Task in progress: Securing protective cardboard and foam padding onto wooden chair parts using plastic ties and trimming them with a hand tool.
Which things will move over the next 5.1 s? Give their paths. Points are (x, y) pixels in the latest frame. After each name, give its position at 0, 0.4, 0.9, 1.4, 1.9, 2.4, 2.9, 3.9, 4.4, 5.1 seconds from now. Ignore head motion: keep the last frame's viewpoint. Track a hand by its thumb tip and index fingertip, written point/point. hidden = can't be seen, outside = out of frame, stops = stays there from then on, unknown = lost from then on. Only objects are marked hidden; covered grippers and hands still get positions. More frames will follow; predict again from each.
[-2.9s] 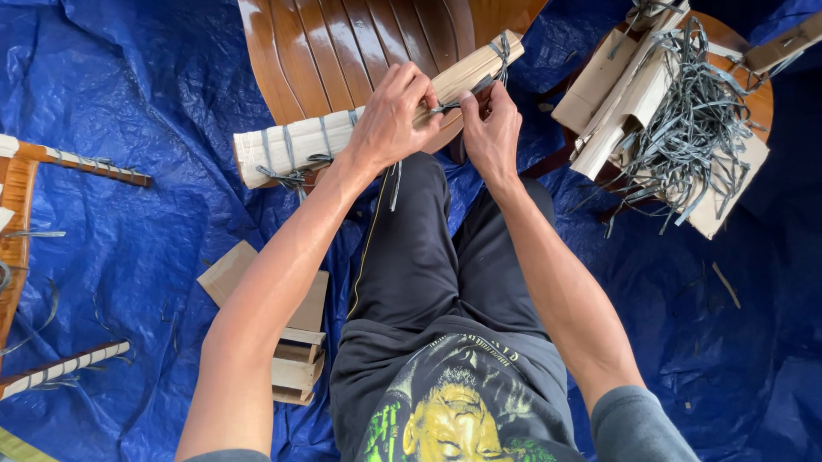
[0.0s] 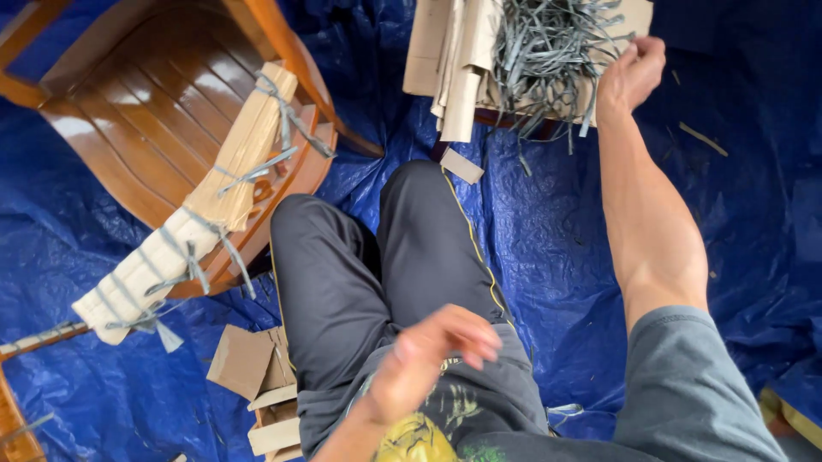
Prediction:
grey plastic tie strip: hidden (615, 72) (540, 106) (445, 148) (322, 203) (360, 226) (370, 227) (223, 110) (228, 117) (245, 138)
left hand: (403, 343)/(483, 346) (363, 304)/(400, 299) (374, 288)/(402, 280) (359, 272)/(397, 262) (324, 249)/(346, 263) (226, 215)/(183, 199) (253, 197)/(204, 181) (232, 122)/(227, 117) (229, 124)/(222, 113) (260, 144)/(245, 133)
right hand: (633, 41)/(636, 40) (615, 80)/(623, 83) unknown

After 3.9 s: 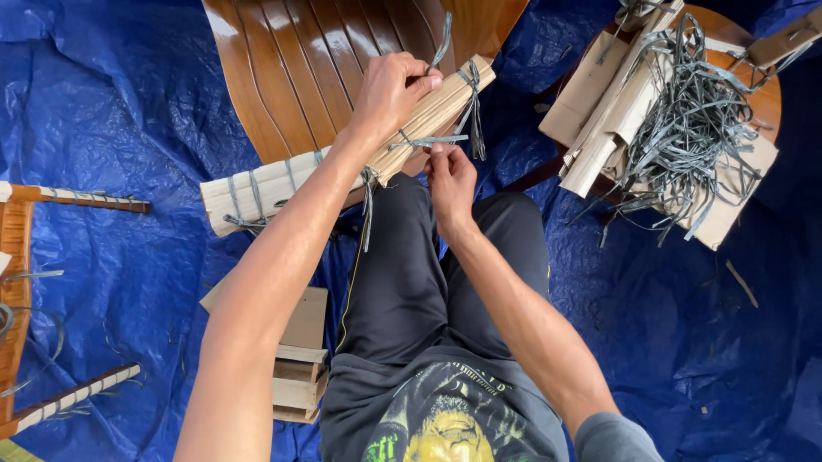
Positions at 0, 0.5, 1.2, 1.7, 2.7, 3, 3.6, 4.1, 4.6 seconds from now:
grey plastic tie strip: (434, 67) (446, 77) (456, 103) (454, 109) (453, 100) (474, 107) (458, 96) (464, 107) (458, 104)
left hand: (441, 82)/(436, 74) (443, 82)/(443, 70) (459, 113)/(454, 97) (450, 108)/(452, 97) (458, 100)/(455, 89) (468, 114)/(467, 102) (448, 66)/(456, 71) (460, 84)/(445, 99) (453, 77)/(446, 82)
right hand: (438, 142)/(429, 154) (470, 112)/(466, 124) (469, 88)/(483, 97) (492, 89)/(472, 112) (469, 99)/(477, 94) (465, 89)/(470, 84) (464, 94)/(460, 104) (464, 115)/(472, 102) (468, 120)/(476, 119)

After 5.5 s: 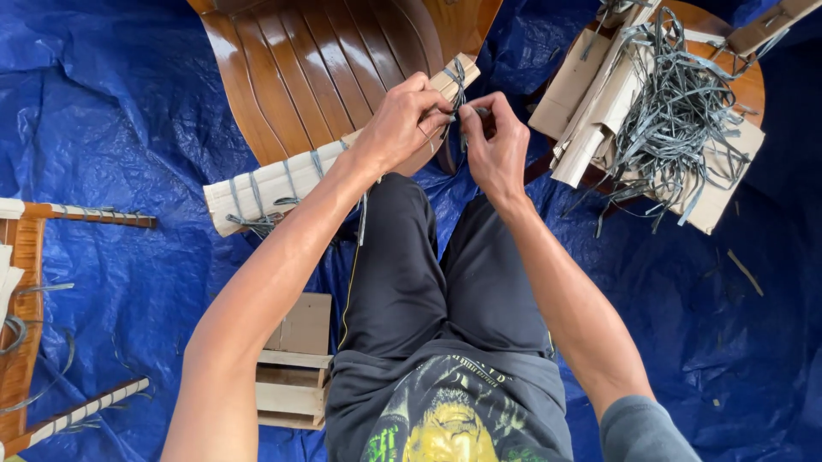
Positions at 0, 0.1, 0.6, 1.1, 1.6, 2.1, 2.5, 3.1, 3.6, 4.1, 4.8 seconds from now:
grey plastic tie strip: (456, 113) (452, 112) (439, 111) (434, 112) (440, 104) (446, 97) (437, 102) (434, 103) (442, 102) stops
left hand: (449, 116)/(450, 106) (446, 110)/(445, 102) (422, 110)/(428, 91) (412, 97)/(416, 95) (436, 101)/(430, 101) (437, 101)/(443, 89) (436, 106)/(439, 94) (436, 106)/(435, 97) (432, 99)/(413, 78) (440, 113)/(435, 105) (432, 128)/(421, 123)
right hand: (467, 110)/(472, 116) (466, 99)/(465, 105) (446, 114)/(446, 117) (448, 121)/(444, 114) (437, 103)/(438, 100) (447, 94)/(447, 99) (446, 90)/(457, 94) (445, 108)/(446, 100) (452, 100)/(447, 112) (451, 103)/(446, 110) (453, 91)/(460, 97)

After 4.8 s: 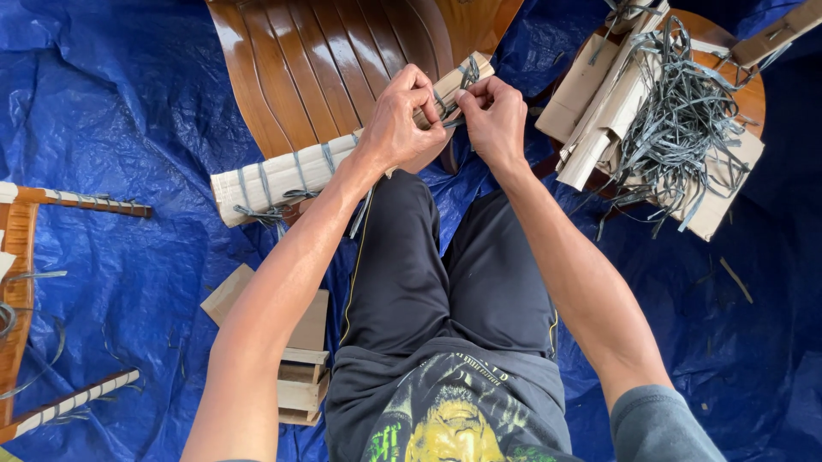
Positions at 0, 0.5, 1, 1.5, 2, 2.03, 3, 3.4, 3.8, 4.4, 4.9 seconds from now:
grey plastic tie strip: hidden hidden hidden hidden (735, 219) (746, 219) (636, 207) (447, 174) (455, 211) (424, 242) (405, 159)
left hand: (437, 129)/(426, 123) (435, 135)/(421, 130) (434, 123)/(428, 114) (432, 117)/(427, 116) (432, 116)/(425, 116) (432, 116)/(425, 115) (498, 166)/(498, 170) (454, 208)/(458, 228) (430, 195)/(413, 189) (399, 152)/(376, 112) (401, 132)/(367, 116)
right hand: (459, 93)/(465, 99) (466, 96)/(479, 102) (505, 205)/(504, 208) (676, 238)/(684, 235) (737, 223)/(733, 216) (755, 218)/(751, 211) (652, 246)/(638, 228) (473, 234)/(458, 228) (463, 199)/(449, 202) (428, 206)/(419, 206) (404, 136)/(398, 132)

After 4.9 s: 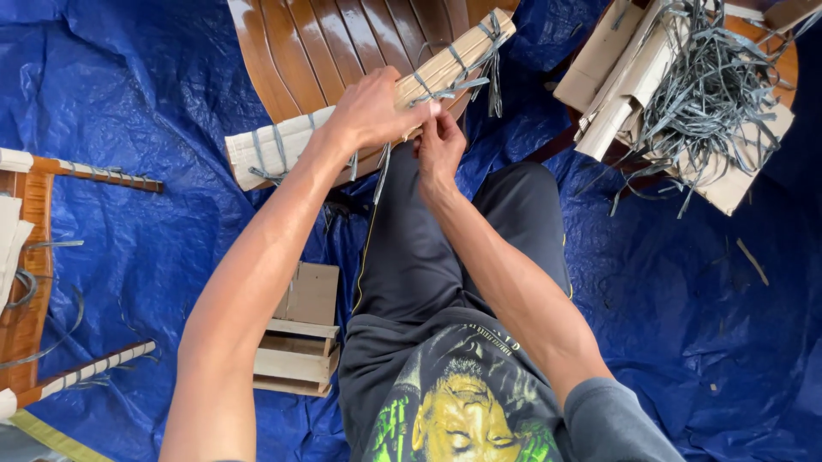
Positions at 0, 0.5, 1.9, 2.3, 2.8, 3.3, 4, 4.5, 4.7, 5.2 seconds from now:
grey plastic tie strip: (428, 135) (423, 167) (418, 161) (410, 165) (406, 132) (388, 86) (410, 117) (412, 115) (407, 115) (405, 115)
left hand: (426, 104)/(392, 86) (413, 71)/(399, 82) (420, 70)/(386, 103) (419, 68)/(383, 108) (397, 73)/(390, 62) (377, 55)/(378, 46) (401, 106)/(406, 95) (410, 117)/(411, 105) (408, 116)/(406, 105) (411, 139)/(405, 131)
right hand: (428, 110)/(423, 106) (425, 115)/(419, 116) (410, 129)/(405, 125) (409, 125)/(406, 125) (415, 131)/(411, 140) (420, 145)/(415, 152) (424, 116)/(429, 124) (417, 118)/(416, 107) (413, 117)/(417, 111) (413, 117)/(410, 105)

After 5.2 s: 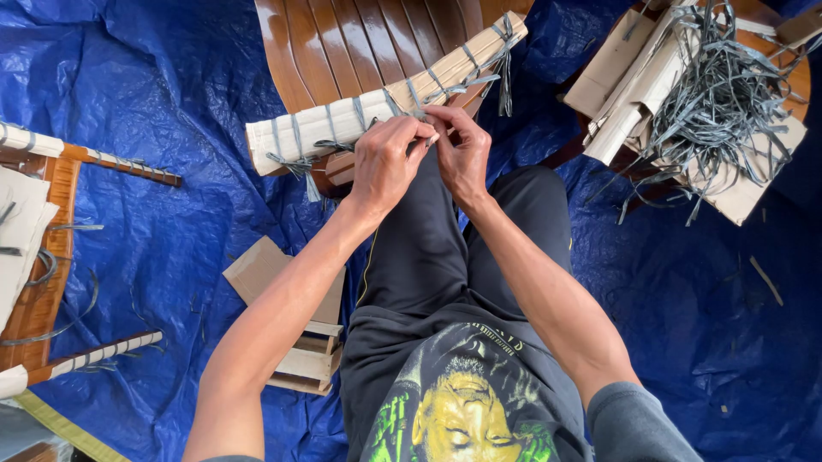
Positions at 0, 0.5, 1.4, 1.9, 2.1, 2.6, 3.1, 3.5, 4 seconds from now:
left hand: (428, 141)/(423, 132) (406, 92)/(423, 91) (435, 106)/(415, 108) (420, 96)/(410, 92) (418, 90)/(408, 83) (409, 111)/(403, 104) (420, 124)/(417, 116) (413, 125)/(405, 115) (412, 123)/(414, 119)
right hand: (430, 120)/(428, 109) (428, 124)/(422, 122) (427, 126)/(438, 125) (432, 133)/(438, 136) (431, 139)/(436, 143) (438, 133)/(438, 137) (423, 117)/(422, 115) (422, 118)/(426, 124) (420, 127)/(430, 135)

